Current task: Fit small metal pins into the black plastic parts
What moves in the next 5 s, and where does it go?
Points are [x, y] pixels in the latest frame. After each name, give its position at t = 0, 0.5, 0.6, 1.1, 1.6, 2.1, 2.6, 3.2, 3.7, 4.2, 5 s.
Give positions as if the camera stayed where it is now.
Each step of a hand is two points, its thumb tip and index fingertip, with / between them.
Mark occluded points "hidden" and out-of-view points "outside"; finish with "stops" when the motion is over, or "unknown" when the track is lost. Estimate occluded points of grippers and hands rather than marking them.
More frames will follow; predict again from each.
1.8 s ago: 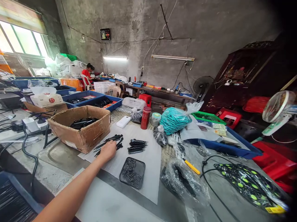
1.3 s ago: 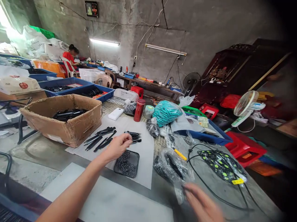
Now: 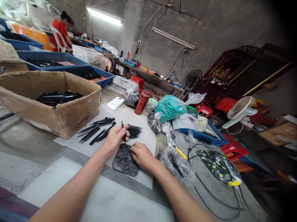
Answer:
black plastic stick part: [123, 131] [124, 131] [124, 130] [125, 130] [128, 134] [135, 140] [136, 143] [136, 145] [137, 146] [132, 127] hidden
small metal pin: hidden hidden hidden hidden hidden [143, 139] [141, 142] [141, 145] [140, 147] hidden hidden
left hand: [129, 128]/[129, 127] [129, 129]/[130, 128] [129, 129]/[130, 128] [129, 129]/[130, 128] [133, 133]/[131, 133] [137, 143]/[137, 142] [137, 146]/[140, 145] [137, 147]/[139, 147] [137, 148]/[140, 148] [130, 130]/[134, 129] [131, 127]/[131, 128]
right hand: [132, 153]/[130, 153] [133, 153]/[132, 154] [134, 150]/[133, 152] [132, 151]/[131, 153] [137, 149]/[134, 151] [145, 141]/[142, 139] [144, 143]/[143, 140] [145, 145]/[143, 144] [144, 146]/[141, 141] [144, 148]/[142, 147] [145, 150]/[141, 151]

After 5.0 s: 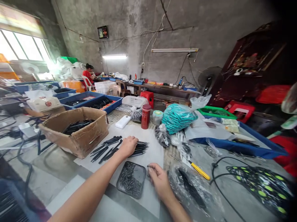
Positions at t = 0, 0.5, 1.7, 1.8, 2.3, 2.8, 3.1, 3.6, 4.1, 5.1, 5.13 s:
black plastic stick part: hidden [117, 150] [122, 154] [121, 154] [123, 155] [133, 156] [135, 160] [137, 163] [139, 166] stops
small metal pin: hidden hidden hidden hidden hidden [139, 154] [138, 160] [139, 163] hidden hidden hidden
left hand: [135, 144]/[137, 144] [114, 147]/[115, 148] [124, 146]/[124, 148] [123, 146]/[123, 147] [127, 149]/[128, 150] [133, 160]/[136, 160] [135, 162]/[138, 163] [136, 164]/[139, 165] [137, 167]/[139, 170] stops
right hand: [148, 168]/[146, 169] [148, 170]/[145, 171] [140, 166]/[138, 167] [138, 168]/[137, 169] [139, 167]/[137, 169] [142, 158]/[139, 156] [140, 161]/[140, 159] [142, 163]/[140, 161] [144, 167]/[140, 164] [142, 164]/[144, 169] [142, 164]/[144, 169]

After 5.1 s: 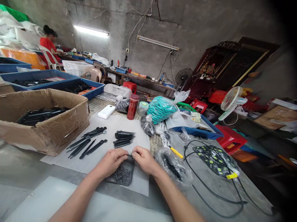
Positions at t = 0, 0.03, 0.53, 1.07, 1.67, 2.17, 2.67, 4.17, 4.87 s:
black plastic stick part: [129, 155] [129, 155] [125, 137] hidden hidden hidden hidden hidden hidden
black plastic stick part: [97, 146] [97, 146] [97, 146] [97, 146] [101, 145] [100, 147] [119, 156] [114, 148] [117, 151]
left hand: [127, 156]/[129, 159] [127, 156]/[129, 159] [122, 139]/[126, 139] [129, 134]/[130, 137] [97, 148]/[94, 150] [107, 145]/[104, 140] [122, 145]/[122, 142] [117, 148]/[119, 148] [123, 154]/[119, 158]
right hand: [132, 154]/[135, 158] [132, 154]/[134, 158] [133, 152]/[134, 159] [132, 155]/[133, 161] [132, 155]/[133, 162] [132, 156]/[132, 162] [123, 162]/[125, 167] [126, 161]/[124, 162] [125, 157]/[125, 160]

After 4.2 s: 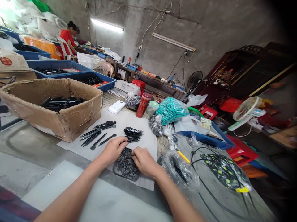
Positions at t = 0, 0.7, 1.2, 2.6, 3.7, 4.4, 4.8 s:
black plastic stick part: [126, 142] [129, 146] [129, 146] [134, 138] hidden hidden hidden
black plastic stick part: [107, 140] [107, 140] [107, 140] [107, 140] [114, 137] [117, 141] [123, 139]
small metal pin: hidden [133, 150] [138, 146] hidden hidden hidden hidden
left hand: [127, 142]/[129, 143] [133, 149]/[128, 153] [133, 149]/[132, 152] [130, 140]/[132, 144] [110, 138]/[108, 140] [121, 142]/[120, 141] [123, 142]/[125, 141]
right hand: [134, 156]/[132, 158] [134, 152]/[134, 156] [140, 147]/[140, 151] [141, 150]/[141, 156] [141, 152]/[140, 157] [134, 159]/[132, 162] [137, 154]/[134, 154]

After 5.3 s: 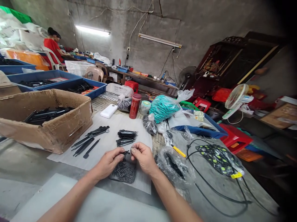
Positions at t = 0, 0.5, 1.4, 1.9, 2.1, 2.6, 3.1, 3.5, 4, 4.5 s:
black plastic stick part: [124, 152] [125, 153] [127, 151] [131, 138] hidden hidden hidden hidden hidden hidden
black plastic stick part: [91, 149] [91, 149] [91, 149] [91, 149] [91, 149] [98, 142] [115, 142] [116, 144] [116, 145] [119, 147]
left hand: [124, 155]/[125, 157] [124, 155]/[125, 158] [122, 154]/[124, 155] [128, 136]/[129, 140] [128, 137]/[129, 139] [97, 142]/[95, 145] [114, 142]/[114, 143] [116, 146]/[117, 146] [117, 146]/[118, 147] [120, 148]/[121, 149]
right hand: [131, 149]/[132, 151] [131, 149]/[132, 151] [133, 148]/[131, 148] [136, 148]/[133, 152] [136, 149]/[133, 153] [136, 150]/[132, 153] [130, 155]/[127, 157] [127, 157]/[126, 159] [126, 157]/[125, 159] [131, 156]/[130, 158]

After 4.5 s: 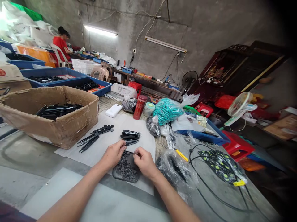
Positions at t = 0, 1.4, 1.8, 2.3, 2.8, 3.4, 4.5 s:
black plastic stick part: [125, 146] [133, 151] [135, 152] [133, 140] hidden hidden hidden
left hand: [125, 147]/[126, 148] [131, 152]/[133, 153] [131, 153]/[134, 154] [130, 139]/[132, 141] [131, 138]/[133, 139] [106, 131]/[105, 131] [118, 142]/[118, 143]
right hand: [135, 156]/[134, 158] [137, 149]/[137, 153] [138, 148]/[138, 152] [145, 145]/[140, 147] [144, 147]/[139, 150] [143, 148]/[139, 150] [132, 156]/[129, 157]

